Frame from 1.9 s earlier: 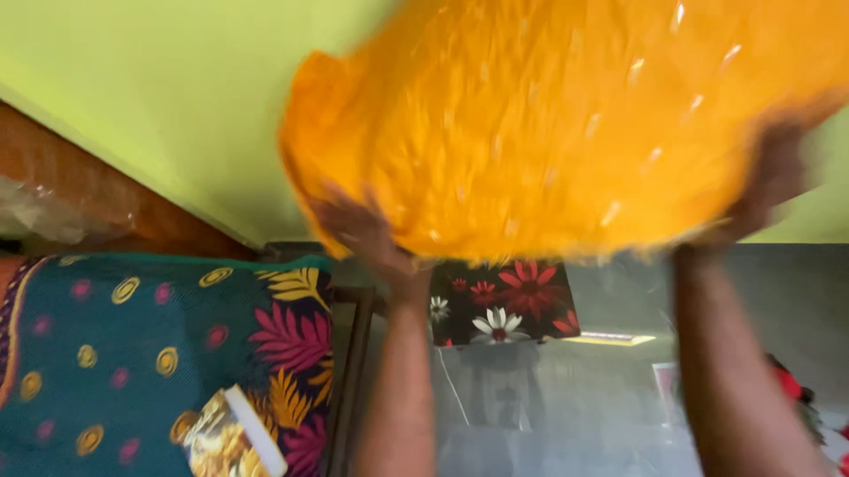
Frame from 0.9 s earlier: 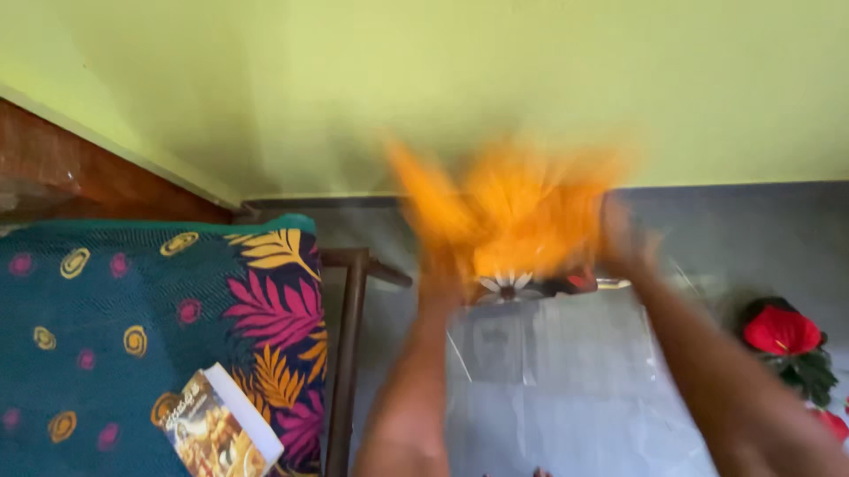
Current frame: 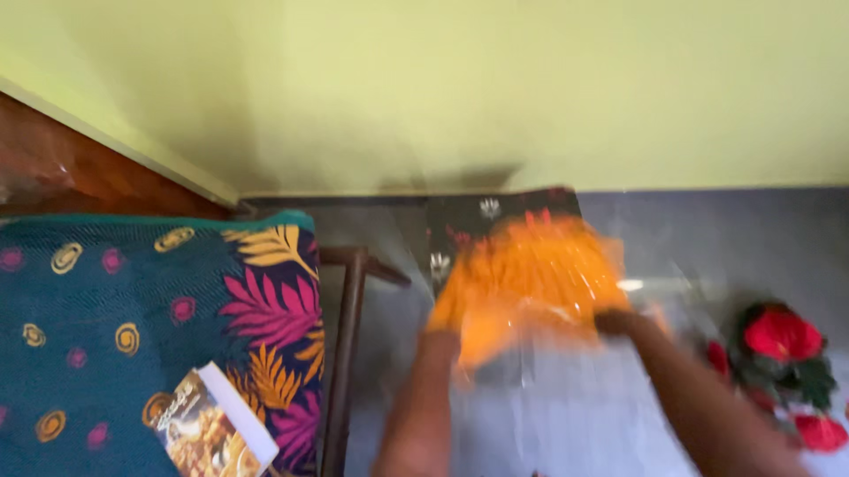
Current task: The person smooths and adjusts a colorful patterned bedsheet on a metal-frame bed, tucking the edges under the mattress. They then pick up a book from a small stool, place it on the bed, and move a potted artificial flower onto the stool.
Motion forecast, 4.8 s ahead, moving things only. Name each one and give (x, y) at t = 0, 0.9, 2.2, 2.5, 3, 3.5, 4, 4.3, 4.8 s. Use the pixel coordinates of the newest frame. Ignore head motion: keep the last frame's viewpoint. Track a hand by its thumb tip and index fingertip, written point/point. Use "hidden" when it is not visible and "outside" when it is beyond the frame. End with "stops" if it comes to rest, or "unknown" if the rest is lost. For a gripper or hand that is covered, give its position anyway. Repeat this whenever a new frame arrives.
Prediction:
orange dotted cloth: (531, 285) (547, 144) (518, 276) (511, 293) (475, 314) (466, 318) (472, 298) stops
left hand: (436, 307)/(433, 288) (377, 174)/(375, 164) (465, 328)/(445, 302) (458, 346)/(439, 319) (410, 372)/(395, 345) (393, 366)/(381, 346) (448, 338)/(417, 316) (442, 344)/(409, 320) (438, 356)/(408, 328)
right hand: (601, 324)/(598, 320) (681, 162)/(654, 142) (586, 316)/(595, 297) (579, 338)/(586, 322) (540, 356)/(549, 333) (527, 359)/(550, 334) (500, 337)/(510, 309) (492, 342)/(501, 314) (495, 350)/(502, 317)

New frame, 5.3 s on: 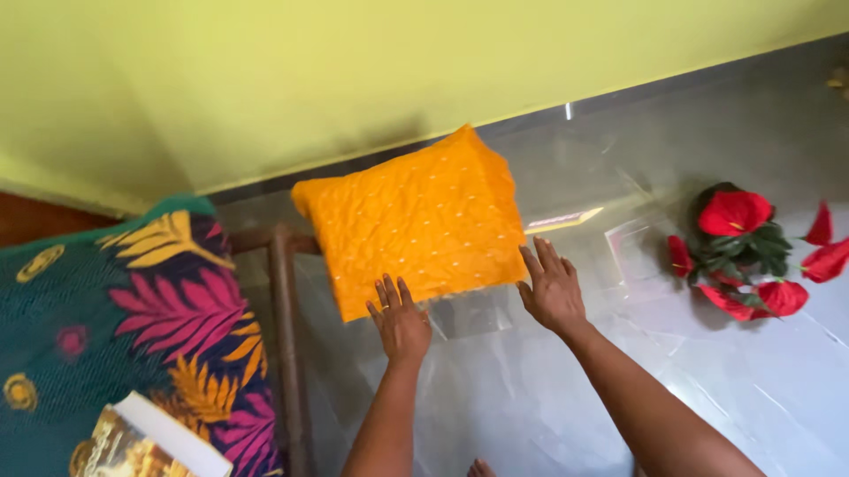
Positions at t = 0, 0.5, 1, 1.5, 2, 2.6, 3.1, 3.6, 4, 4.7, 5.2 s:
potted red artificial flowers: (746, 252) (746, 252) (746, 252) (688, 274) (659, 234) (669, 242) (697, 280) (779, 251) outside hidden hidden
left hand: (425, 313)/(397, 280) (550, 311)/(535, 270) (680, 287)/(678, 244) (662, 260)/(672, 222) (679, 225)/(667, 189) (685, 212)/(664, 176) (685, 212)/(664, 177) (722, 230)/(703, 190) (759, 311)/(762, 266) unknown
right hand: (521, 285)/(525, 246) (648, 323)/(660, 288) (746, 319)/(749, 287) (680, 247)/(680, 235) (689, 244)/(687, 231) (669, 282)/(676, 269) (685, 272)/(684, 270) (770, 285)/(760, 281) outside unknown

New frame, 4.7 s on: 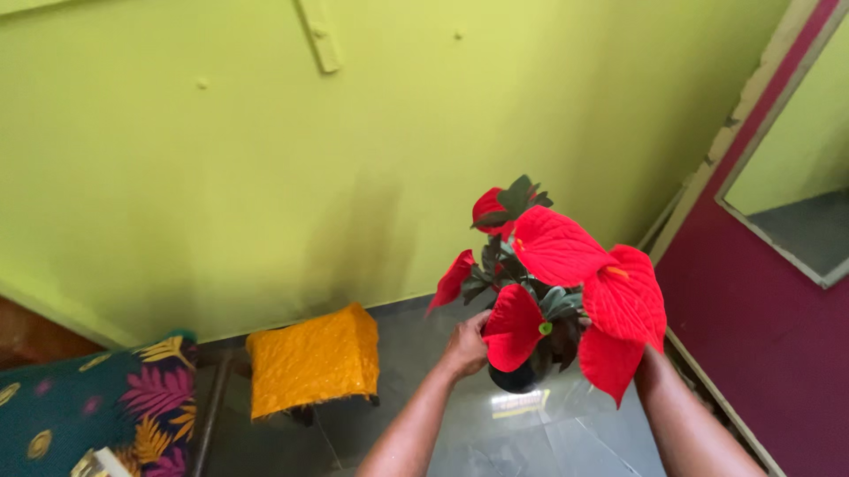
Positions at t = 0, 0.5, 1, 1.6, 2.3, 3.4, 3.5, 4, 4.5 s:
potted red artificial flowers: (544, 298) (447, 291) (395, 310) (409, 333) (290, 344) (251, 286) (252, 284) (238, 280) (259, 299)
left hand: (505, 339)/(502, 315) (436, 327)/(424, 295) (377, 359)/(365, 327) (355, 374)/(355, 348) (326, 376)/(314, 369) (273, 343)/(256, 328) (264, 345)/(251, 330) (247, 346)/(235, 335) (276, 360)/(260, 349)
right hand: (608, 285)/(589, 280) (558, 230)/(608, 171) (519, 189)/(537, 135) (545, 155)/(553, 130) (450, 232)/(445, 231) (320, 293)/(320, 290) (319, 294)/(323, 288) (320, 303)/(320, 301) (336, 330)/(335, 330)

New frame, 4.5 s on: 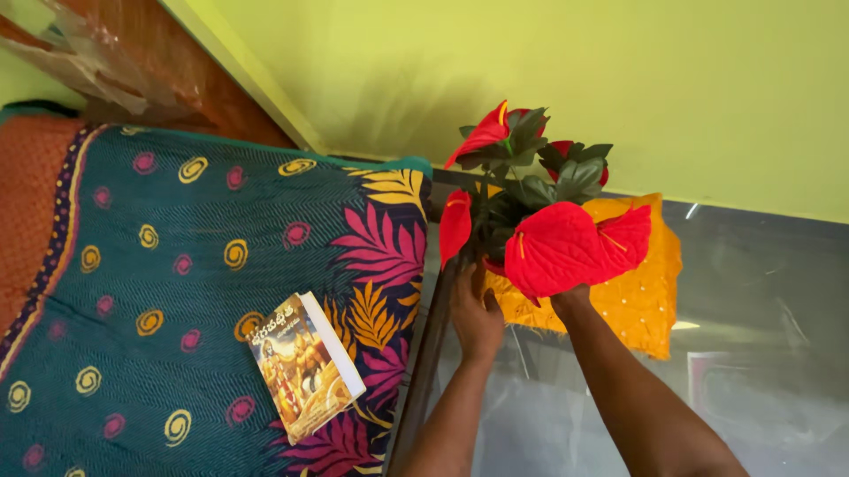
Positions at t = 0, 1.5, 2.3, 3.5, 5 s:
potted red artificial flowers: (531, 212) (456, 266) stops
thick illustrated book: (306, 367) (324, 339) (362, 349) (563, 357) (680, 402)
left hand: (490, 292)/(471, 264) (379, 326)/(368, 317) (369, 378)/(334, 383) outside (661, 402)/(615, 350)
right hand: (564, 248)/(555, 242) (429, 294)/(433, 297) (388, 354)/(413, 347) (620, 417)/(610, 410) (698, 371)/(770, 322)

